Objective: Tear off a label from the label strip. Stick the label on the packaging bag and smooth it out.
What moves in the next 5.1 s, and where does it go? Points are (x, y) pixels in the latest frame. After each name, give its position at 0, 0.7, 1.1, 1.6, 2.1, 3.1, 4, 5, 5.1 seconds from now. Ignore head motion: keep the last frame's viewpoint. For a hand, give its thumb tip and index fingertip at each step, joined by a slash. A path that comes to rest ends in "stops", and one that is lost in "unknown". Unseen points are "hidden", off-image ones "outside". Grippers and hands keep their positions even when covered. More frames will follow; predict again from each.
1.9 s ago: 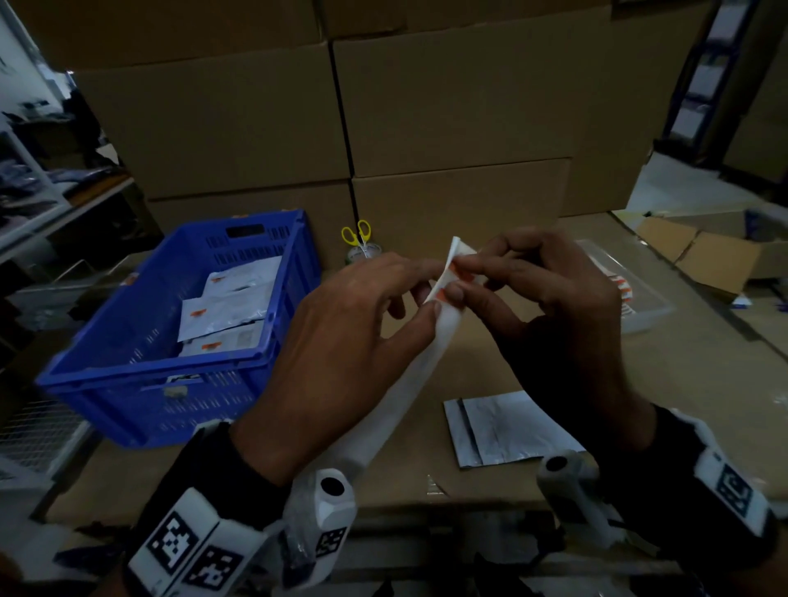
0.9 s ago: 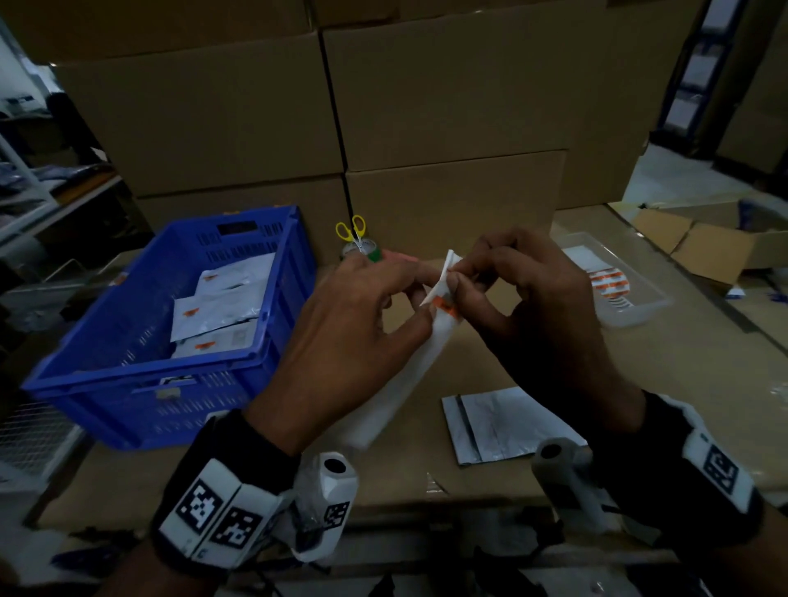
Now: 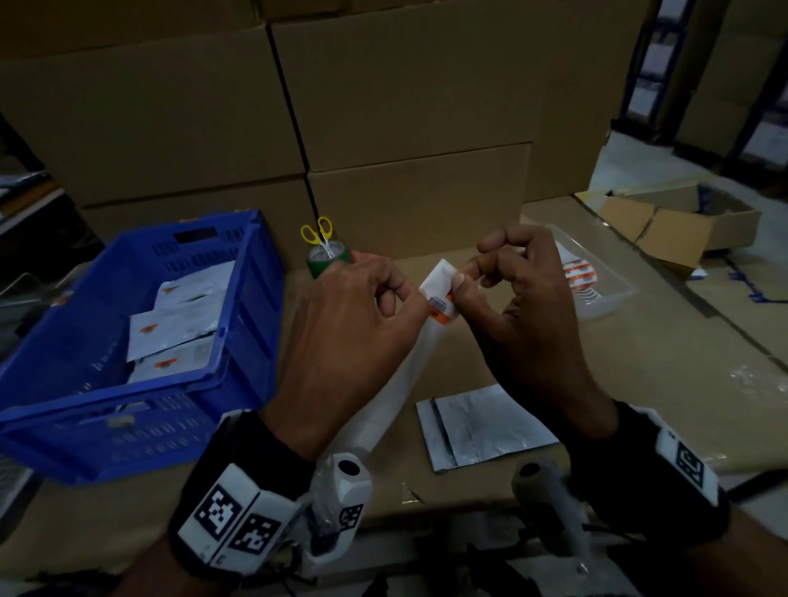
long white label strip: (396, 391) (479, 381) (556, 330) (712, 353) (627, 300) (676, 375) stops
small orange and white label: (446, 281) (556, 245) (691, 247) outside (758, 293) (754, 313) (498, 406) (473, 422) (475, 428)
white packaging bag: (486, 425) (486, 425) (486, 425) (486, 425) (486, 425) (486, 425) (504, 423) (508, 422) (514, 431)
left hand: (414, 292)/(409, 308) (488, 266)/(479, 289) (555, 245)/(553, 260) (687, 261)/(689, 280) (598, 235)/(600, 250) (624, 297)/(624, 304) (443, 427)/(448, 422) (435, 432)/(441, 428) (434, 432)/(442, 428)
right hand: (459, 280)/(465, 285) (569, 255)/(566, 261) (706, 244)/(697, 255) outside (764, 288)/(766, 298) (767, 312)/(763, 309) (526, 415)/(495, 405) (481, 427)/(481, 419) (483, 436)/(483, 425)

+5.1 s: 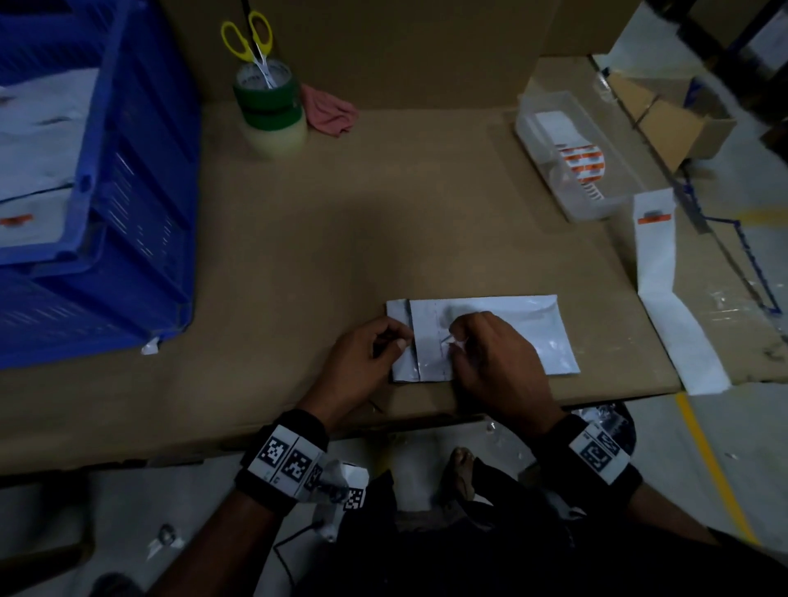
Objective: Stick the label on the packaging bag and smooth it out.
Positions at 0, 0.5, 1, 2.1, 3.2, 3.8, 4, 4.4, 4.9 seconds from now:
small orange and white label: (449, 340) (452, 338) (451, 337) (449, 332) (478, 322) (471, 318) (482, 326) (495, 333) (504, 323)
left hand: (402, 341)/(411, 337) (409, 355)/(413, 342) (409, 360)/(414, 341) (432, 362)/(423, 332) (421, 341)/(420, 315) (412, 346)/(415, 331) (412, 348)/(416, 331) stops
right hand: (456, 348)/(459, 337) (461, 339)/(463, 323) (460, 327)/(453, 333) (453, 329)/(452, 327) (481, 318)/(488, 329) (472, 324)/(484, 326) (473, 336)/(489, 332) (477, 348)/(501, 339) (492, 326)/(509, 330)

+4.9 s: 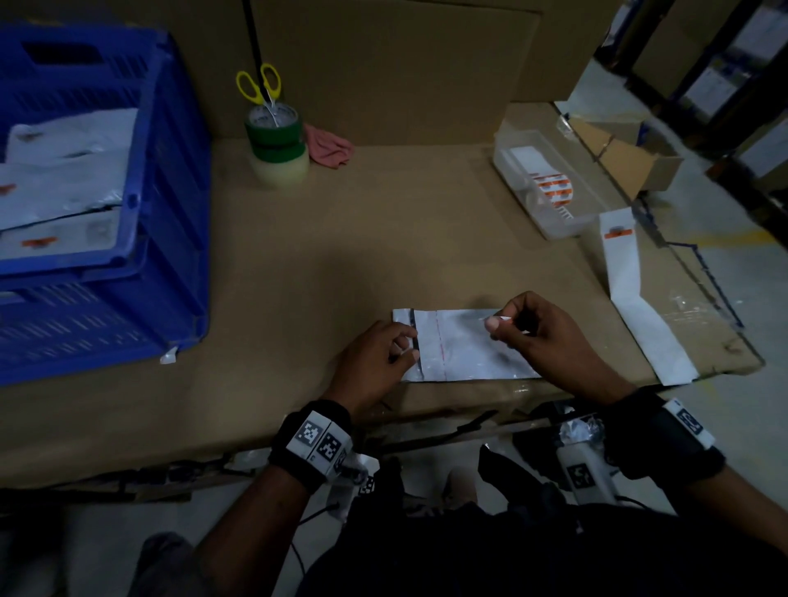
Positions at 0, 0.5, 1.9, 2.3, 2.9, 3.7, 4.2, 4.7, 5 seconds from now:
small orange and white label: (499, 320) (511, 323) (479, 336) (491, 330) (472, 332) (450, 340) (440, 341) (446, 338) (440, 342)
left hand: (417, 353)/(418, 336) (417, 354)/(418, 337) (417, 353)/(419, 336) (417, 353)/(418, 336) (418, 352)/(417, 335) (435, 341)/(426, 347) (432, 352)/(422, 346) stops
right hand: (488, 322)/(503, 326) (496, 335)/(520, 328) (472, 347)/(479, 325) (484, 343)/(483, 312) (473, 334)/(472, 318) (453, 342)/(453, 330) (445, 349)/(443, 328) (454, 348)/(448, 330) (452, 344)/(448, 331)

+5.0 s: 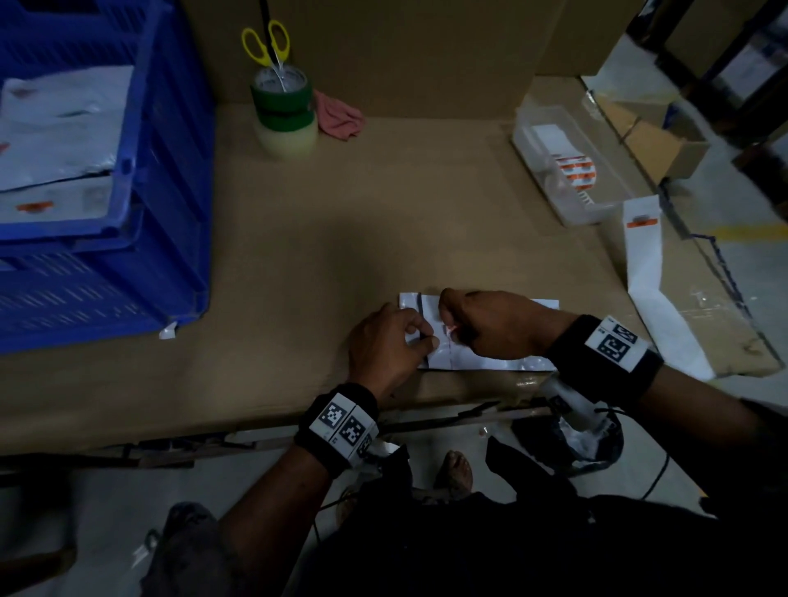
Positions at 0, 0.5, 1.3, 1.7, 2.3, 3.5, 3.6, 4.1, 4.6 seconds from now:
white packaging bag: (480, 332) (479, 337) (486, 327) (476, 324) (460, 322) stops
left hand: (437, 338)/(430, 335) (438, 341)/(430, 335) (440, 354)/(447, 321) (443, 367)/(463, 313) (440, 370)/(467, 313) (424, 377)/(428, 303) stops
right hand: (460, 332)/(457, 319) (456, 336)/(461, 313) (462, 341)/(471, 340) (468, 342)/(468, 348) (463, 348)/(468, 346) (456, 342)/(459, 342) (457, 341)/(459, 341) (455, 339)/(455, 342) (449, 334)/(455, 337)

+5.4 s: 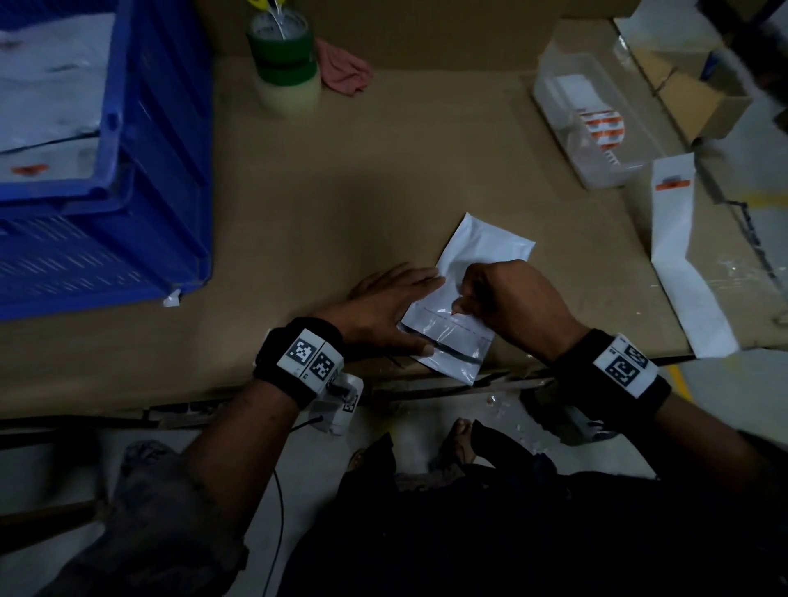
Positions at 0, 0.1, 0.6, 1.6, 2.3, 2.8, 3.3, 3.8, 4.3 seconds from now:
left hand: (430, 348)/(438, 276) (430, 349)/(438, 277) (432, 350)/(447, 280) (427, 349)/(443, 283) (438, 309)/(438, 304) (425, 336)/(434, 303) (427, 352)/(434, 309) (427, 344)/(428, 315) (441, 340)/(416, 308)
right hand: (456, 307)/(469, 297) (456, 308)/(470, 285) (481, 309)/(472, 294) (476, 346)/(462, 324) (481, 313)/(465, 296) (482, 318)/(466, 294) (484, 315)/(465, 295) (484, 323)/(463, 290) (475, 344)/(450, 309)

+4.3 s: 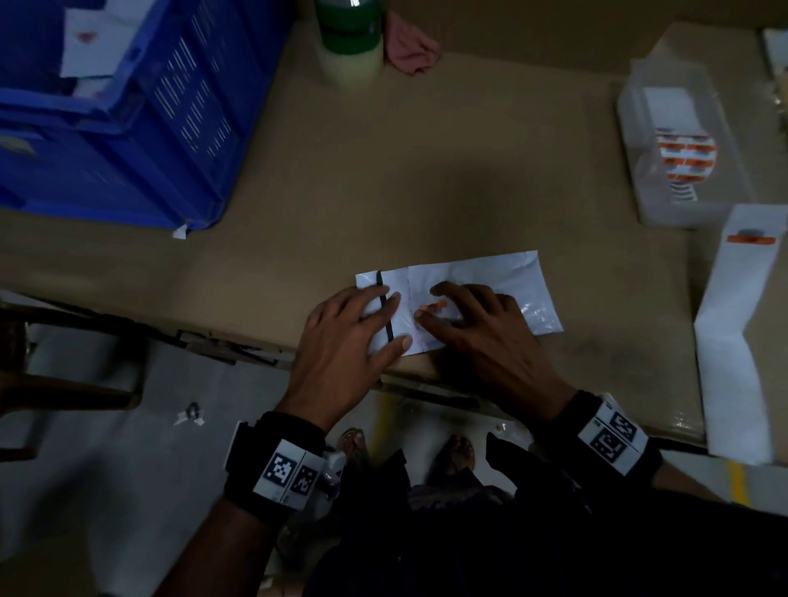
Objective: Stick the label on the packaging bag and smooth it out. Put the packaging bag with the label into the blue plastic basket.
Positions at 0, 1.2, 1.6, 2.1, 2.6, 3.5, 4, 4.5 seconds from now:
small orange and white label: (435, 308) (431, 304) (431, 304) (426, 308) (422, 306) (420, 307) (424, 311) (463, 344)
white packaging bag: (458, 303) (457, 301) (455, 302) (454, 305) (448, 306) (447, 305) (448, 315) (456, 354)
left hand: (404, 339)/(393, 300) (397, 339)/(411, 284) (397, 341)/(411, 281) (401, 340)/(412, 281) (391, 345)/(412, 282) (394, 340)/(411, 280) (351, 300)/(363, 283) (350, 305)/(360, 291)
right hand: (447, 355)/(430, 311) (442, 328)/(460, 287) (429, 349)/(434, 309) (409, 342)/(426, 310) (420, 334)/(435, 306) (423, 331)/(436, 313) (413, 388)/(455, 285) (493, 395)/(494, 350)

